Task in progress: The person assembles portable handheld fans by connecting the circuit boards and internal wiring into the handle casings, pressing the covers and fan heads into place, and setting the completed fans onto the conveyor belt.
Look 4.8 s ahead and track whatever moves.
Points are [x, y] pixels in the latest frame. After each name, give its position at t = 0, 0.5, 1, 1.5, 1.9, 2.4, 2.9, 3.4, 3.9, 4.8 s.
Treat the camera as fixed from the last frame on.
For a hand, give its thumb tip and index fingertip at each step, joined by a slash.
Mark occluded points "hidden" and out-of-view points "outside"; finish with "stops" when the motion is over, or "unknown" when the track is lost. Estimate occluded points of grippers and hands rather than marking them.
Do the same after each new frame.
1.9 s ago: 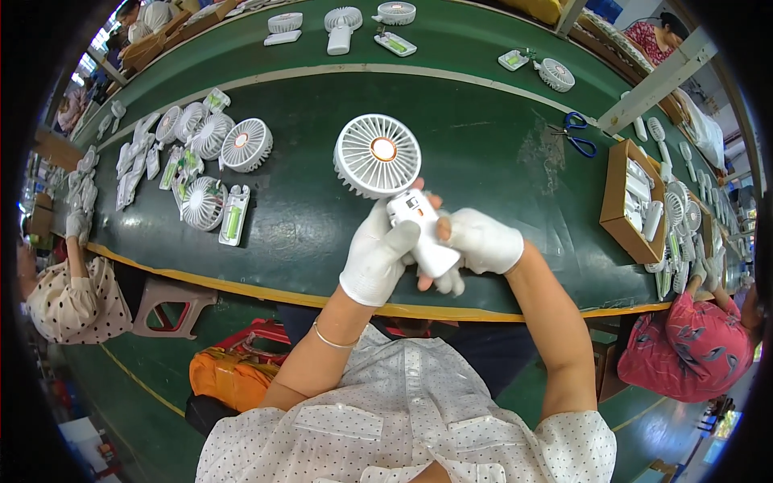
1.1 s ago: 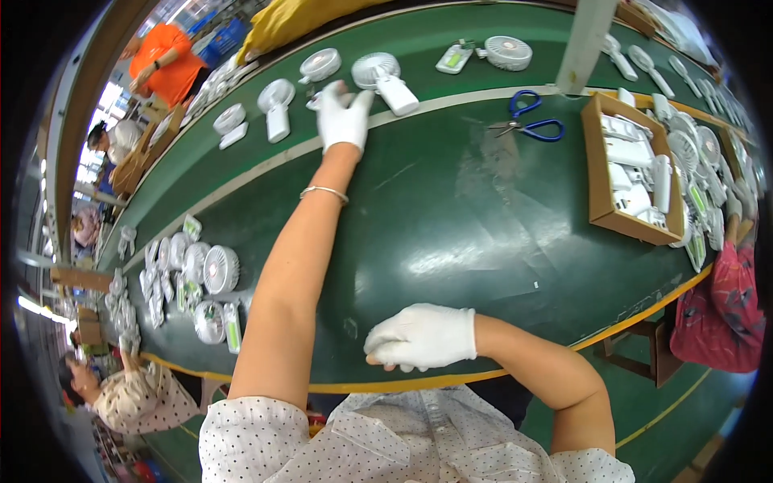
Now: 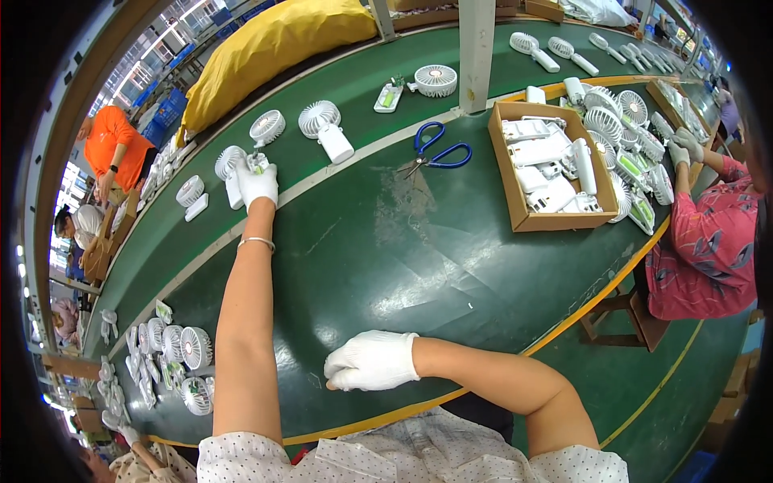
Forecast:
white handheld fan with green battery: [263, 141] [295, 195] [332, 281] [367, 241] [345, 293] [356, 273] [309, 275] [326, 259] [338, 263] [351, 279]
left hand: [273, 164]/[251, 154] [307, 241]/[306, 219] [348, 370]/[362, 335] [370, 355]/[378, 315] [309, 301]/[316, 284] [348, 326]/[354, 310] [296, 300]/[315, 296] [309, 294]/[326, 291] [313, 292]/[331, 290] [309, 288]/[327, 285]
right hand: [334, 383]/[348, 385] [334, 281]/[329, 295] [320, 289]/[322, 297] [365, 230]/[343, 234] [331, 334]/[318, 315] [343, 288]/[334, 278] [346, 318]/[324, 299] [334, 310]/[309, 287] stops

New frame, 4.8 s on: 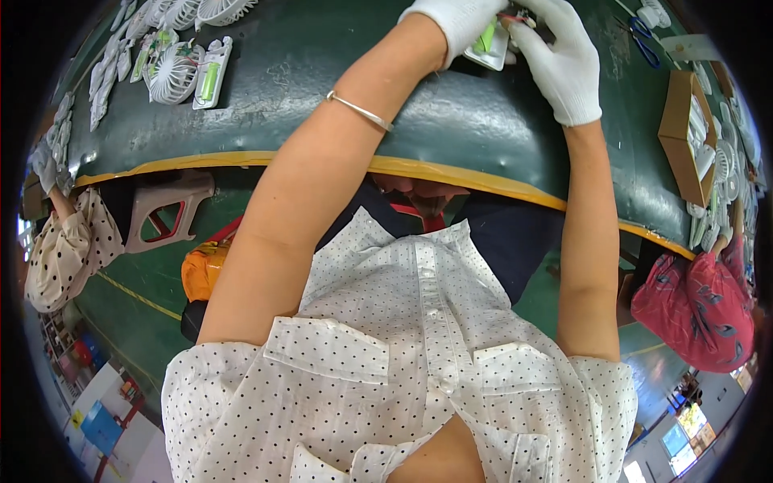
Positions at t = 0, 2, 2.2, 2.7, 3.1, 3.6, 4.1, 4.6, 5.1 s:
white handheld fan with green battery: [490, 36] outside outside outside outside outside outside outside outside
left hand: outside/[515, 12] [516, 8]/[516, 4] [517, 13]/[515, 11] [528, 8]/[539, 21] [523, 7]/[520, 17] [536, 22]/[534, 19] [535, 22]/[528, 20] outside/[538, 15] [558, 33]/[554, 34]
right hand: [511, 28]/outside [526, 8]/outside [530, 13]/outside [562, 24]/[563, 13] [535, 17]/[540, 6] [549, 15]/[552, 6] [536, 6]/outside [539, 10]/[536, 2] [569, 25]/[563, 18]

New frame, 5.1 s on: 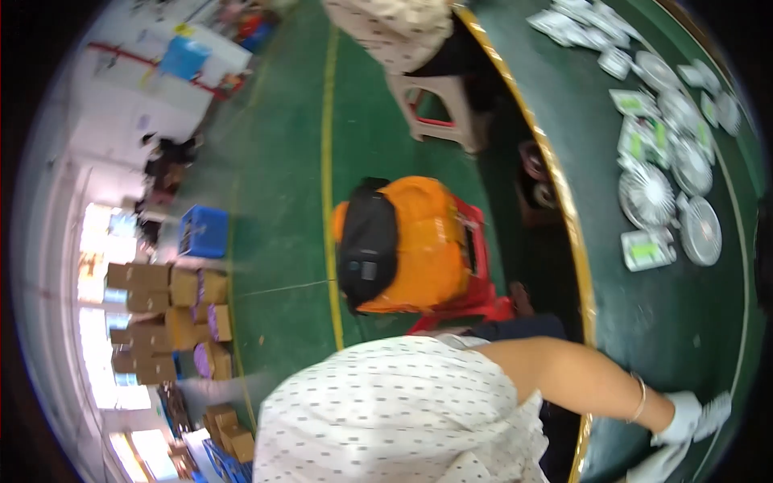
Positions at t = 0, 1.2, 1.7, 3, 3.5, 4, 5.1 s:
white handheld fan with green battery: [710, 419] [697, 407] [697, 394] [697, 399] [688, 400] [689, 407] [679, 408]
left hand: [672, 436]/[672, 432] [691, 422]/[686, 411] [692, 403]/[685, 395] [694, 398]/[684, 396] [691, 400]/[677, 401] [689, 408]/[677, 409] [684, 406]/[670, 416]
right hand: [681, 431]/[687, 422] [680, 426]/[689, 420] [679, 414]/[686, 407] [663, 425]/[676, 418] stops

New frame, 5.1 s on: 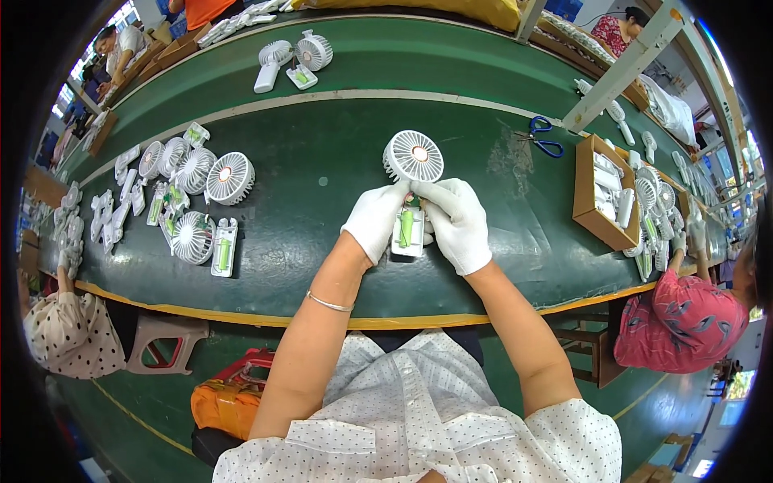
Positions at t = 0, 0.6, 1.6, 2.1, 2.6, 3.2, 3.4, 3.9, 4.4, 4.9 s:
white handheld fan with green battery: [411, 186] [413, 188] [404, 168] [405, 176] [423, 177] [405, 164] [411, 166] [404, 171] [413, 169] [412, 181]
white fan handle cover: hidden hidden hidden hidden [616, 192] [424, 202] [432, 204] [426, 212] [412, 209] [433, 232]
left hand: [407, 179]/[423, 194] [404, 176]/[423, 188] [423, 197]/[424, 188] [421, 201]/[425, 188] [429, 199]/[433, 193] [416, 197]/[416, 187] [421, 207]/[426, 185] [426, 189]/[431, 177] [423, 190]/[417, 180] [423, 210]/[434, 187]
right hand: [428, 204]/[417, 189] [423, 213]/[414, 202] [432, 201]/[430, 194] [597, 168]/[591, 152] [607, 191]/[610, 178] [436, 233]/[439, 197] [438, 232]/[444, 197] [442, 229]/[437, 216] [407, 223]/[400, 220] [436, 234]/[404, 249]

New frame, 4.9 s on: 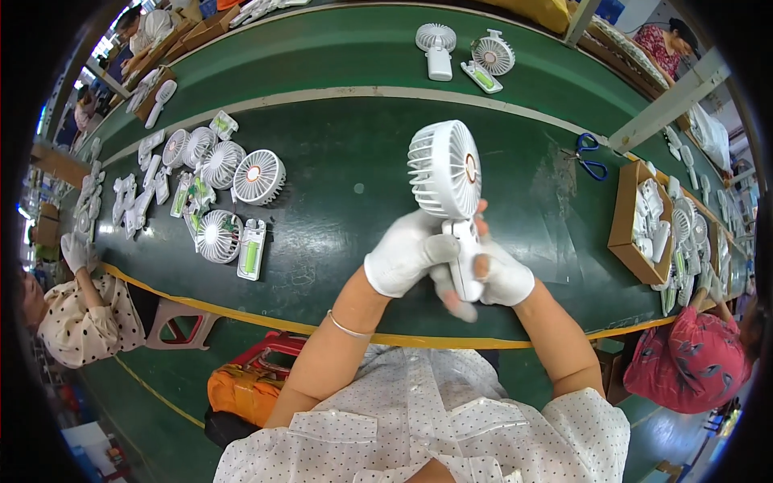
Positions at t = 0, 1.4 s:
white handheld fan with green battery: [452, 203] [423, 174]
white fan handle cover: [469, 260] [443, 213]
left hand: [463, 242]/[474, 208] [443, 212]/[445, 183]
right hand: [472, 264]/[436, 269] [432, 242]/[436, 227]

